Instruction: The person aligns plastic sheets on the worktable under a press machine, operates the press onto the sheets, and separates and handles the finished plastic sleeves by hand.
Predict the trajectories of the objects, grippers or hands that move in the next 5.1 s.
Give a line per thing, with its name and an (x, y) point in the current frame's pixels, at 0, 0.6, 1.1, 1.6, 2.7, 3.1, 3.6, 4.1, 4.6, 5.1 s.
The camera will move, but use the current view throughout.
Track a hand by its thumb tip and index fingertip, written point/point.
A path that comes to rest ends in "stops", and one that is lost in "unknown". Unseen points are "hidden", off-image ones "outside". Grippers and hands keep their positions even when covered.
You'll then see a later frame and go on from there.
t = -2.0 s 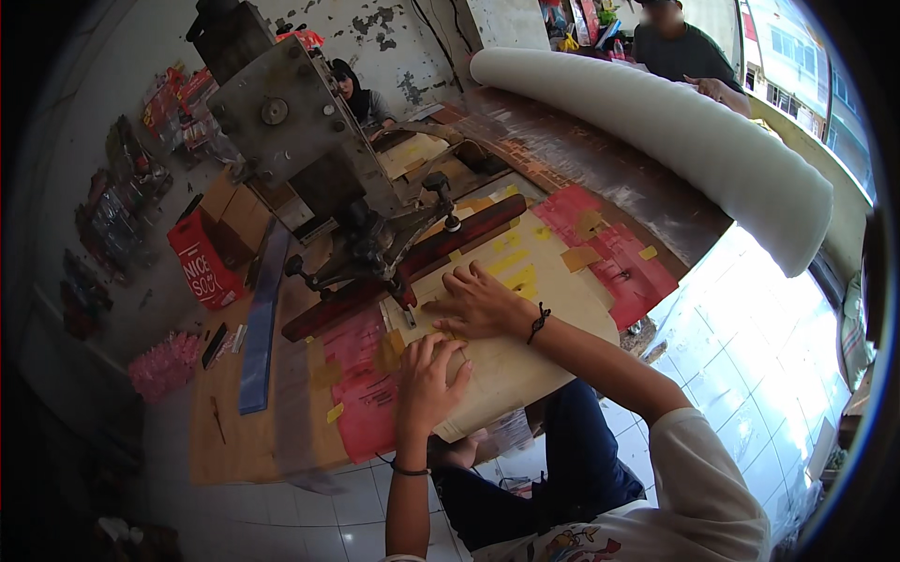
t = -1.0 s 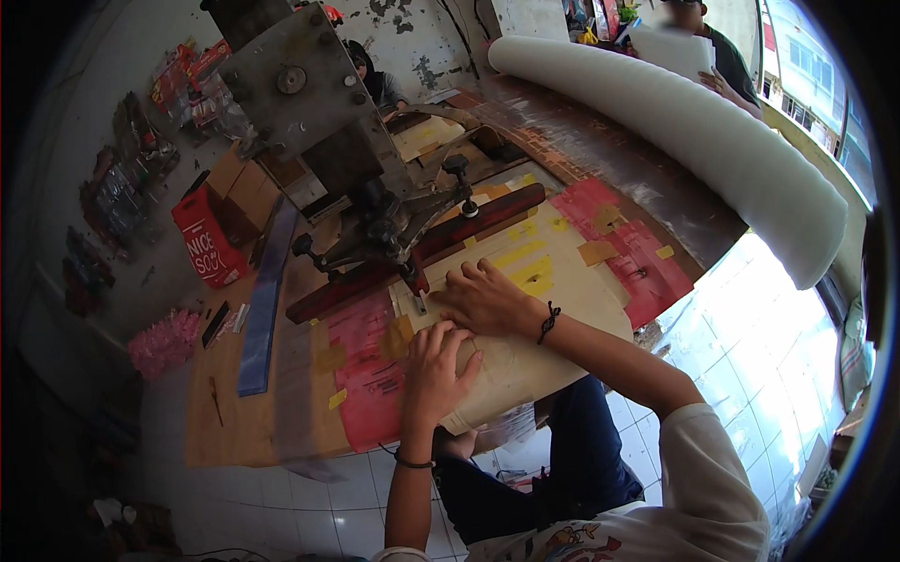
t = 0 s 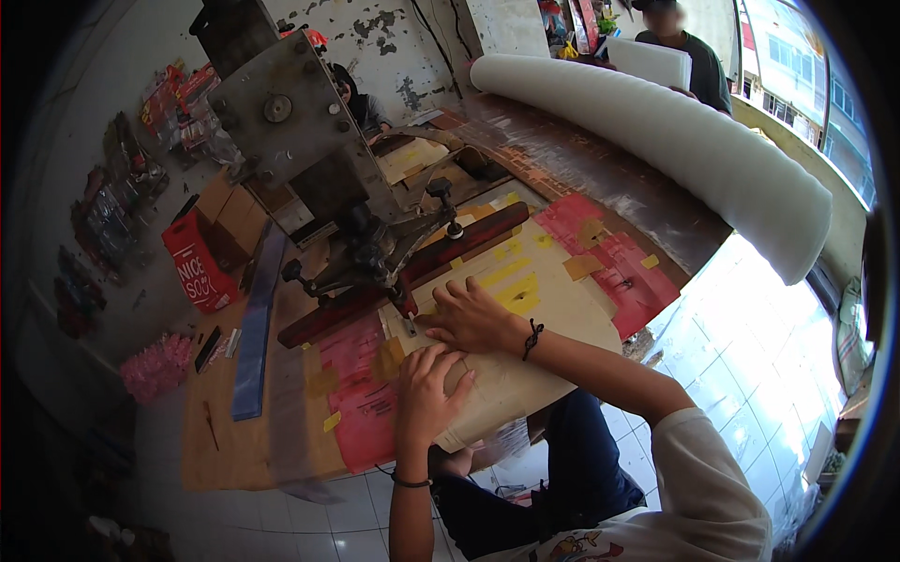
left hand: (471, 374)/(462, 357) (474, 374)/(463, 356) (481, 379)/(461, 349) (477, 372)/(448, 335) (495, 378)/(469, 340) (495, 372)/(472, 339) (491, 369)/(469, 340) (487, 371)/(465, 342) (487, 370)/(465, 342) (484, 381)/(463, 348)
right hand: (430, 336)/(422, 323) (446, 341)/(433, 315) (445, 333)/(433, 305) (450, 327)/(440, 306) (439, 307)/(430, 283) (435, 310)/(434, 292) (439, 309)/(442, 299) (431, 307)/(435, 299) (457, 319)/(444, 298) (510, 348)/(494, 327)

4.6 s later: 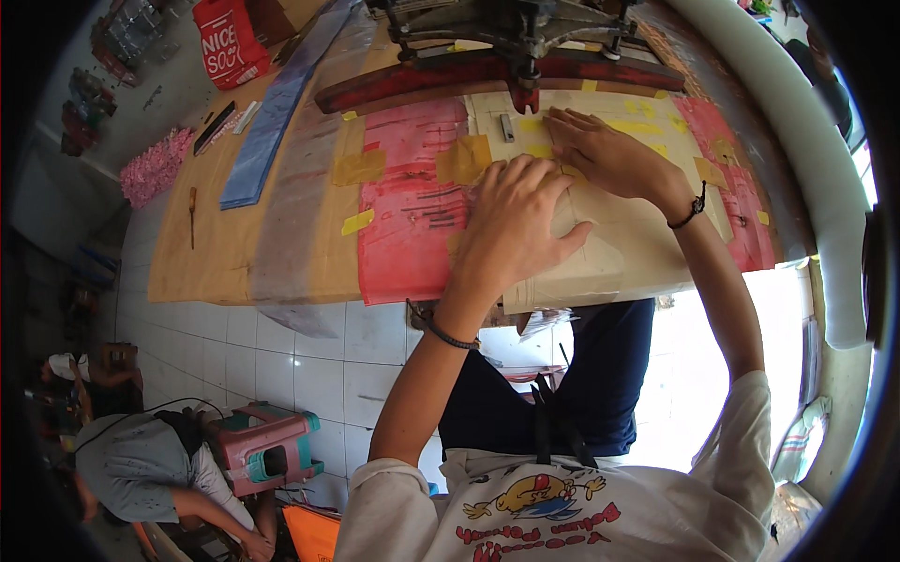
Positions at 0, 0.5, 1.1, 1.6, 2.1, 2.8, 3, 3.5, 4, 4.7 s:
right hand: (559, 150)/(547, 120) (613, 211)/(603, 178) (584, 207)/(572, 168) stops

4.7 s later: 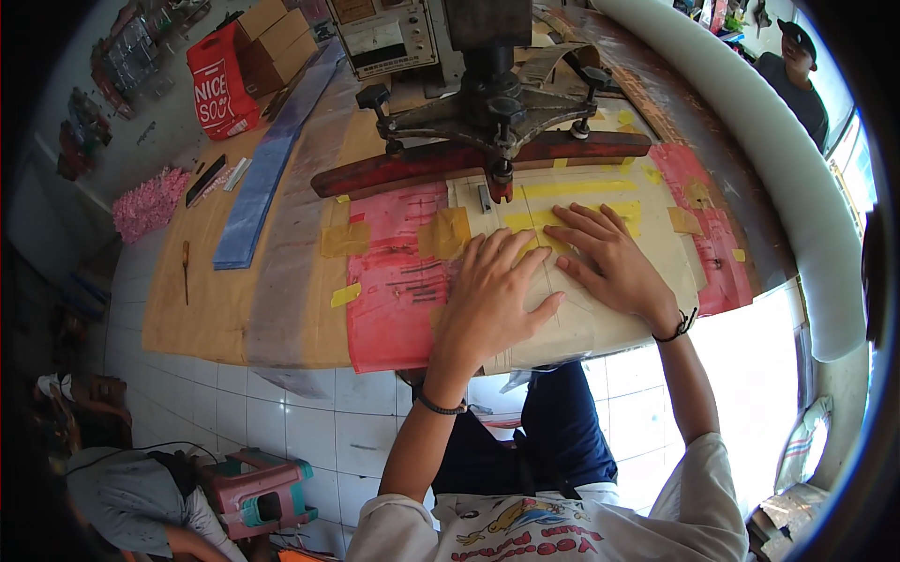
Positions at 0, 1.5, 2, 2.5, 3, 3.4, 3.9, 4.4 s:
left hand: (554, 290)/(541, 245) (495, 298)/(477, 254) (494, 340)/(476, 286) (475, 338)/(475, 288) (456, 323)/(469, 288) stops
right hand: (562, 262)/(553, 229) (586, 334)/(607, 284) (588, 322)/(599, 291) (595, 317)/(601, 288) (612, 312)/(608, 265) stops

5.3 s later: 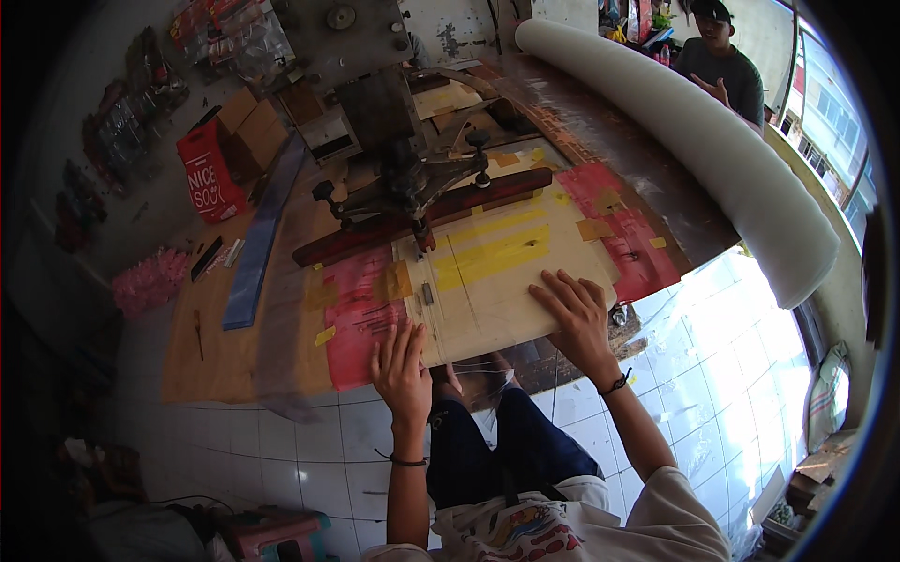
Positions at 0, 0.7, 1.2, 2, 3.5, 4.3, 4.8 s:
right hand: (548, 326)/(535, 288) (553, 324)/(536, 287) (551, 324)/(534, 289) (554, 321)/(537, 290) (546, 337)/(537, 296) (456, 302)/(455, 261) (458, 300)/(458, 262)

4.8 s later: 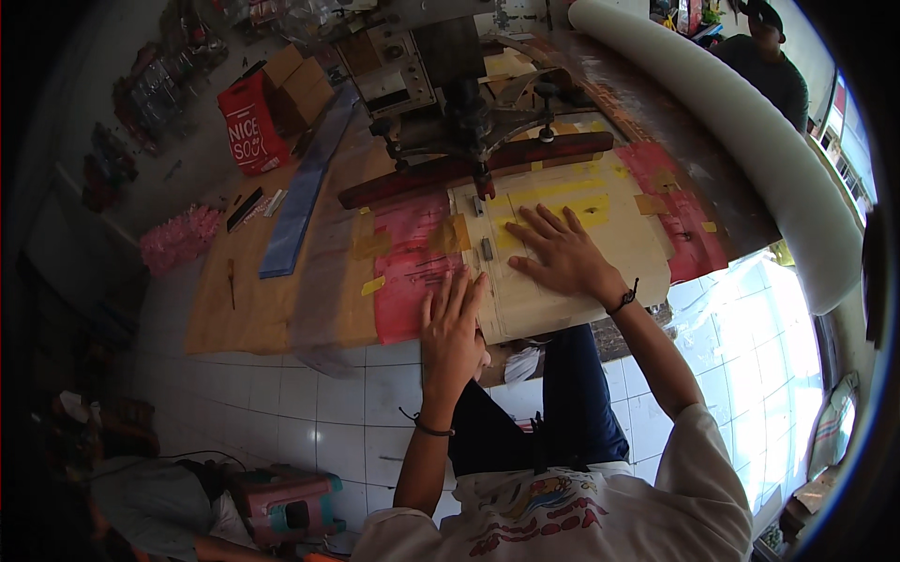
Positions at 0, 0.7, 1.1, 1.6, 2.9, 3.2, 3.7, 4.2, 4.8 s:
left hand: (466, 324)/(482, 274) (486, 337)/(499, 299) (669, 555)/outside (632, 539)/(604, 531) (354, 154)/(355, 151) (413, 158)/(421, 147) (436, 166)/(452, 147) (321, 122)/(325, 120) (582, 282)/(593, 247)
right hand: (514, 260)/(514, 222) (514, 259)/(515, 221) (517, 263)/(515, 225) (519, 263)/(517, 226) (579, 279)/(579, 250) (590, 276)/(598, 256) (589, 285)/(599, 265) (578, 279)/(578, 256) (603, 256)/(597, 234)

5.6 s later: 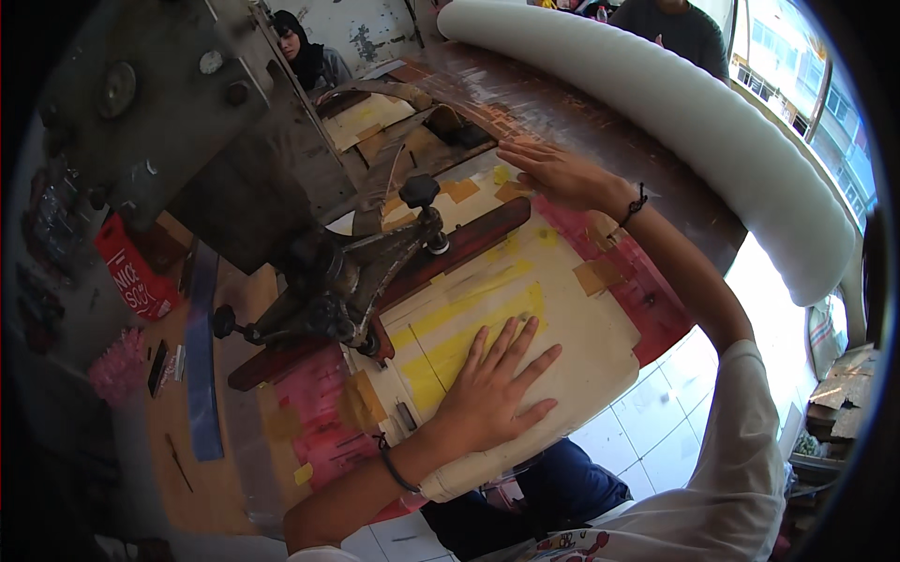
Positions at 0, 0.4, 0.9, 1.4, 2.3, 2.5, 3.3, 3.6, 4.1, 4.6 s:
right hand: (527, 179)/(511, 157) (507, 179)/(494, 153) (463, 168)/(452, 160) (434, 186)/(432, 187) (386, 191)/(389, 189) (387, 188)/(386, 190) (412, 179)/(387, 182) (417, 173)/(393, 181) (493, 172)/(463, 176) (566, 143)/(529, 135)

